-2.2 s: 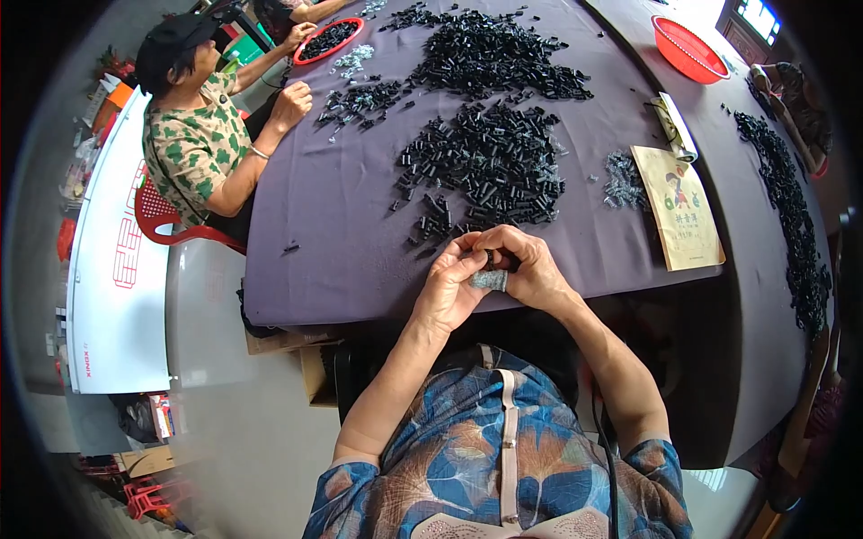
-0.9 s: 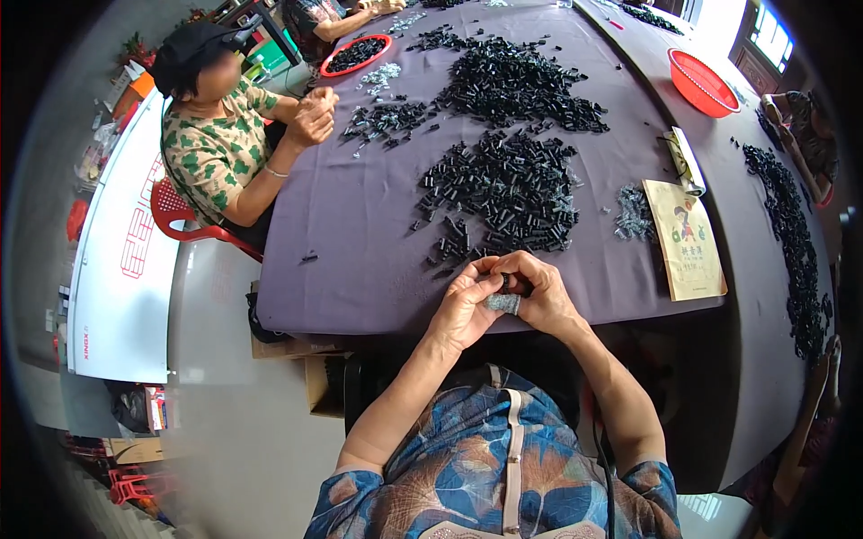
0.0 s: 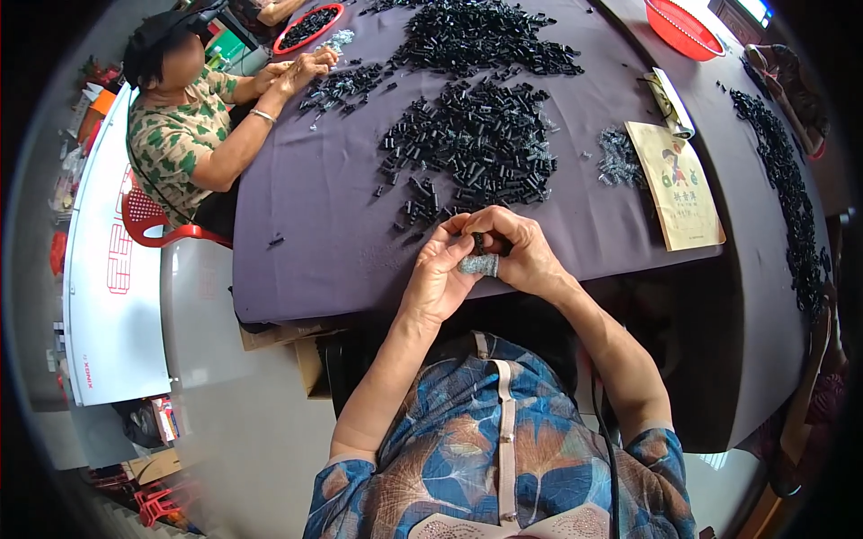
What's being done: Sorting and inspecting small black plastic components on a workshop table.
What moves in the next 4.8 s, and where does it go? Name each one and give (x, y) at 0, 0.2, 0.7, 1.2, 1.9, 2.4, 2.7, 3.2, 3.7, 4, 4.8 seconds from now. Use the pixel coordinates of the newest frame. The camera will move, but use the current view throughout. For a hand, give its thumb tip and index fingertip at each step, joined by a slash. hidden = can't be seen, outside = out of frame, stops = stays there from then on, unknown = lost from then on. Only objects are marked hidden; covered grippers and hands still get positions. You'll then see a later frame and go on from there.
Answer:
right hand: (473, 254)/(475, 234) (477, 256)/(474, 239) (479, 260)/(474, 241) (480, 257)/(475, 242) (473, 253)/(463, 230) (471, 253)/(460, 224) (472, 252)/(459, 223) (475, 253)/(459, 226) (475, 251)/(464, 222) (466, 256)/(454, 224) (461, 253)/(454, 221)

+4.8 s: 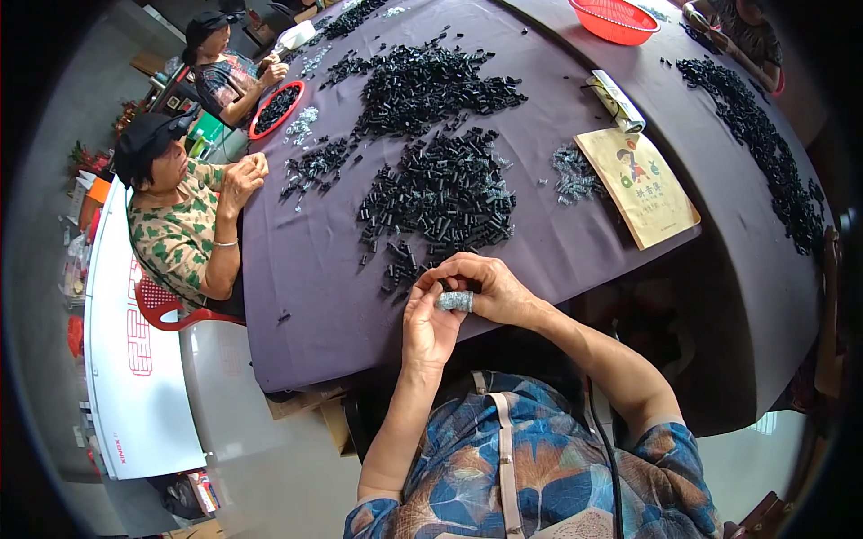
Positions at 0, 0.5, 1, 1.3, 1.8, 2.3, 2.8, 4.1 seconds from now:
small black plastic tube: (444, 284) (445, 285) (465, 260) (477, 246) (497, 223) (515, 201) (535, 189) hidden
left hand: (434, 285)/(435, 271) (433, 284)/(433, 272) (441, 286)/(437, 277) (441, 284)/(439, 275) (446, 286)/(443, 276) (449, 286)/(446, 277) (449, 286)/(446, 276) (458, 285)/(456, 275)
right hand: (444, 303)/(431, 276) (448, 293)/(442, 279) (455, 285)/(451, 276) (460, 279)/(453, 269) (507, 218)/(503, 207) (527, 210)/(519, 193) (553, 206)/(540, 184) (507, 251)/(486, 233)

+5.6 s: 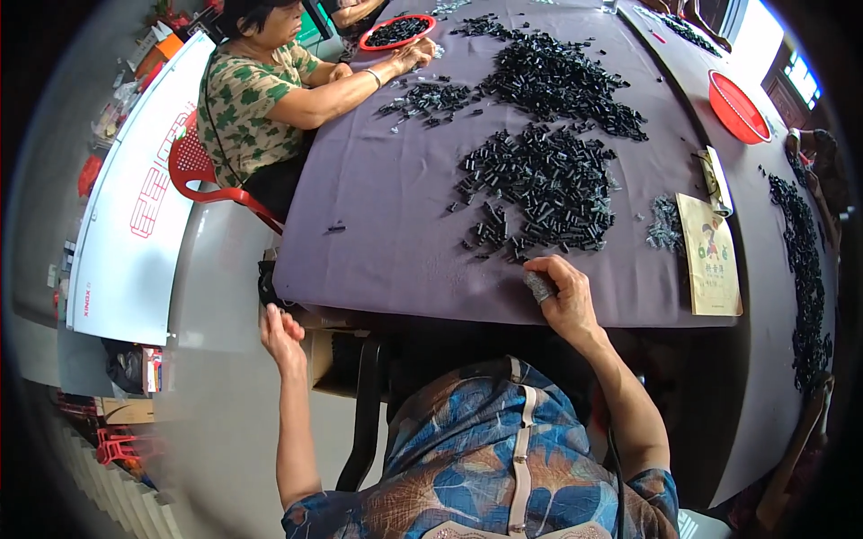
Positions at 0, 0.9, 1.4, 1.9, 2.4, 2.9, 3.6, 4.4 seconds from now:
left hand: (270, 303)/(279, 314) (354, 342)/(355, 341) (374, 342)/(374, 338) (351, 371)/(352, 364) (358, 371)/(358, 368) (366, 363)/(367, 361) (366, 379)/(369, 375) (360, 382)/(365, 377)
right hand: (547, 289)/(532, 266) (660, 221)/(639, 205) (597, 235)/(585, 227) (593, 236)/(581, 228) (642, 227)/(626, 213) (694, 230)/(673, 198) (637, 224)/(613, 218) (629, 225)/(608, 217)

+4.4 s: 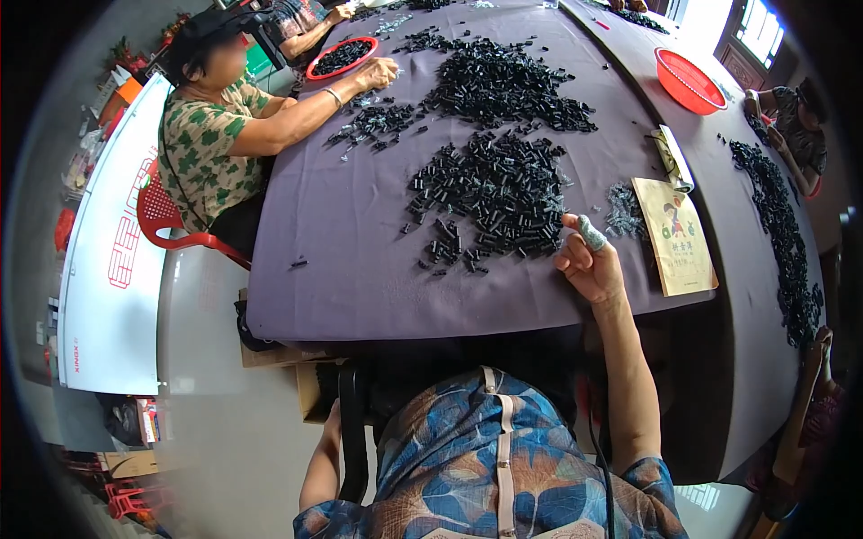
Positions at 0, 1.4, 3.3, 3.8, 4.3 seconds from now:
right hand: (585, 221)/(563, 216) (583, 229)/(560, 216) (608, 187)/(573, 169) (551, 258)/(529, 253) (559, 259)/(537, 250)

